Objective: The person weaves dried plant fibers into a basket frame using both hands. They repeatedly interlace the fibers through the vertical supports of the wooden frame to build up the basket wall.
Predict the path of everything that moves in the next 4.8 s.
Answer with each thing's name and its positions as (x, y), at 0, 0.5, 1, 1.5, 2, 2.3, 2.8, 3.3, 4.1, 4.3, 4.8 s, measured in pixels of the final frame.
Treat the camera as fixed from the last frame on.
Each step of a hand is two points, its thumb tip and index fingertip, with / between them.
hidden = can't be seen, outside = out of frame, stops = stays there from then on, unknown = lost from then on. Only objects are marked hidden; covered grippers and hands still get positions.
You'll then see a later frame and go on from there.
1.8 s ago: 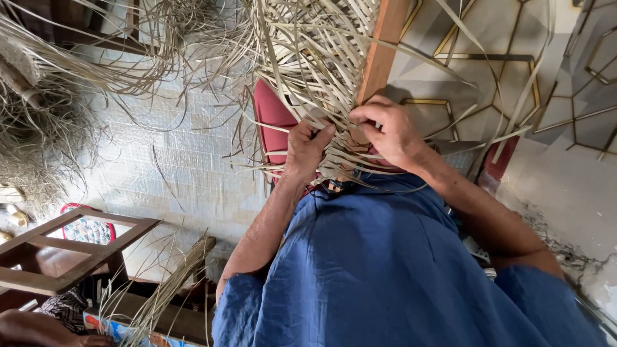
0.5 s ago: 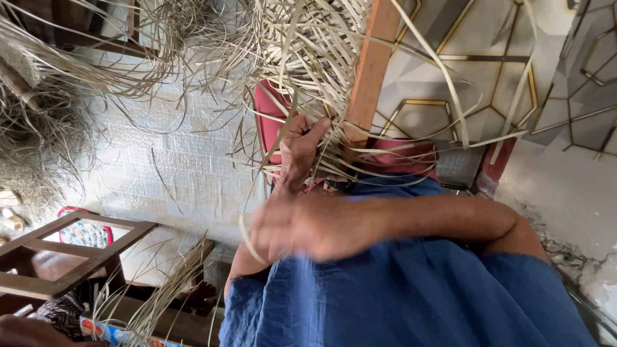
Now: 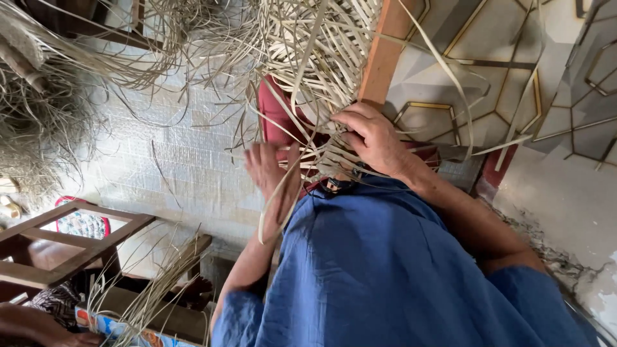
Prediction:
left hand: (305, 150)/(293, 155) (321, 142)/(314, 132) (329, 138)/(327, 139) (330, 142)/(331, 136) (329, 141)/(331, 134) (326, 139)/(329, 133) (328, 140)/(330, 131) (322, 138)/(330, 132) (329, 133)/(328, 146) (333, 133)/(331, 142) (332, 132)/(334, 134)
right hand: (340, 130)/(330, 112) (341, 131)/(330, 113) (338, 122)/(329, 118) (325, 130)/(326, 129) (334, 122)/(341, 122) (331, 115)/(333, 120) (321, 126)/(325, 127) (331, 122)/(342, 121) (334, 147)/(341, 146) (337, 133)/(337, 134) (345, 140)/(349, 146)

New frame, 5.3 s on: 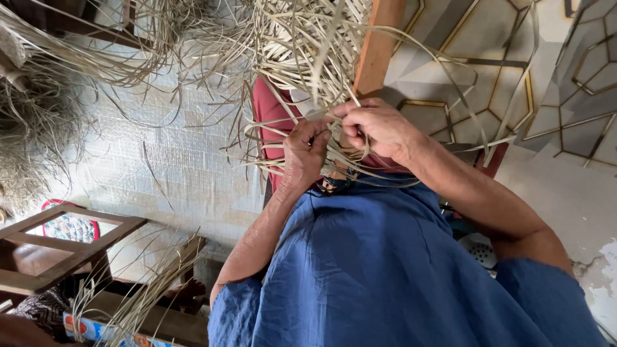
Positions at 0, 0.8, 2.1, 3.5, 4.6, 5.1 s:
left hand: (327, 131)/(327, 132) (325, 130)/(323, 135) (336, 132)/(332, 132) (331, 125)/(322, 137) (337, 116)/(334, 119) (336, 115)/(330, 124)
right hand: (343, 123)/(330, 116) (327, 106)/(335, 112) (342, 137)/(345, 139) (328, 103)/(337, 104) (354, 125)/(356, 122) (351, 118)/(351, 116)

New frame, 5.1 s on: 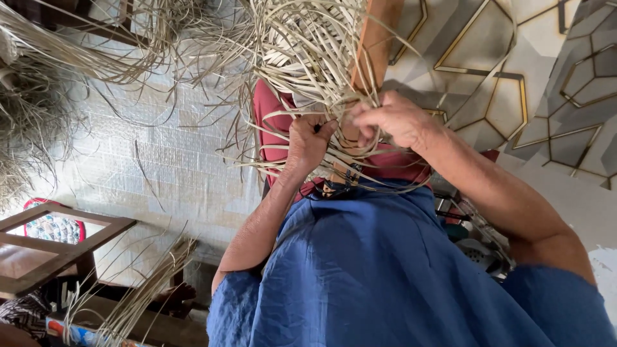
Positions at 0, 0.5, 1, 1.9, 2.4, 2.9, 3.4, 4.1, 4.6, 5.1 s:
wooden frame with woven dried fibers: (330, 75) (329, 73) (329, 74) (334, 77) (339, 79) (351, 96) (358, 98) (359, 88) stops
left hand: (339, 122)/(332, 130) (337, 122)/(330, 130) (337, 119)/(333, 122) (340, 117)/(334, 124) (349, 123)/(342, 123) (358, 140)/(351, 140) (367, 138)/(355, 142) (329, 81)/(331, 85) (234, 31)/(212, 10) (365, 156)/(347, 152)
right hand: (354, 124)/(354, 122) (340, 105)/(349, 103) (335, 104)/(350, 104) (426, 18)/(429, 7) (368, 26)/(383, 17) (386, 54)/(412, 31) (378, 168)/(383, 146) (362, 157)/(374, 161) (365, 157)/(373, 159) (365, 152)/(373, 159)

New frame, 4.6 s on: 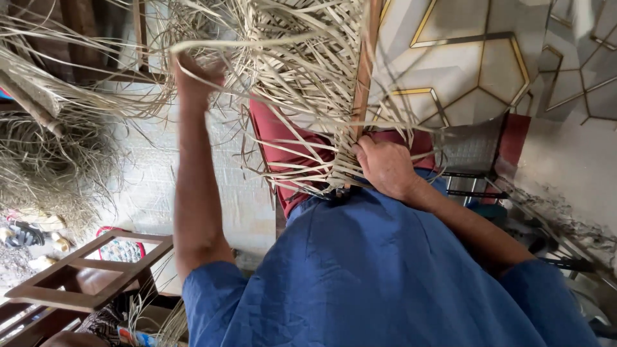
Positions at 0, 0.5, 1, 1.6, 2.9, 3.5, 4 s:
wooden frame with woven dried fibers: (333, 85) (332, 84) (330, 84) (327, 90) (323, 100) (322, 90) (325, 96)
left hand: (211, 56)/(188, 43) (347, 149)/(331, 148) (352, 130)/(338, 132) (329, 139)/(317, 146) (344, 167)/(333, 162) (252, 113)/(259, 123) (335, 156)/(326, 163)
right hand: (355, 149)/(364, 149) (352, 144)/(363, 150) (349, 126)/(337, 114) (345, 143)/(341, 139) (348, 139)/(347, 136) (341, 146)/(341, 138) (347, 135)/(339, 131)

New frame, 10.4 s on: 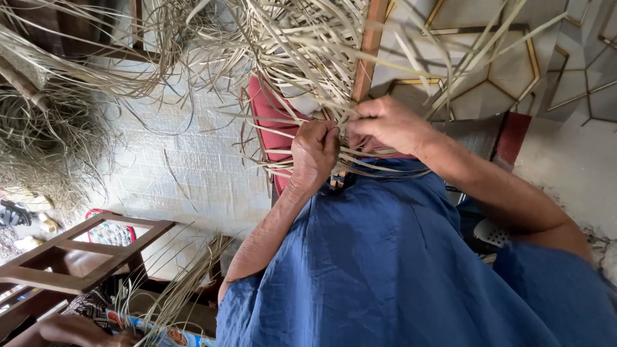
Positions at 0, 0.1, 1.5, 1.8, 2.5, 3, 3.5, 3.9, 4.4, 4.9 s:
left hand: (334, 130)/(336, 132) (334, 131)/(333, 134) (335, 127)/(333, 133) (332, 122)/(333, 132) (335, 117)/(330, 122) (299, 85)/(297, 88) (284, 83)/(284, 86) (277, 84)/(278, 86) (293, 89)/(293, 97) (352, 138)/(341, 128)
right hand: (349, 127)/(345, 127) (347, 113)/(341, 113) (328, 92)/(354, 96) (348, 123)/(362, 126) (344, 121)/(352, 104) (354, 112)/(345, 114) (348, 115)/(338, 115) (348, 109)/(338, 105) (323, 117)/(324, 113) (349, 101)/(345, 94)

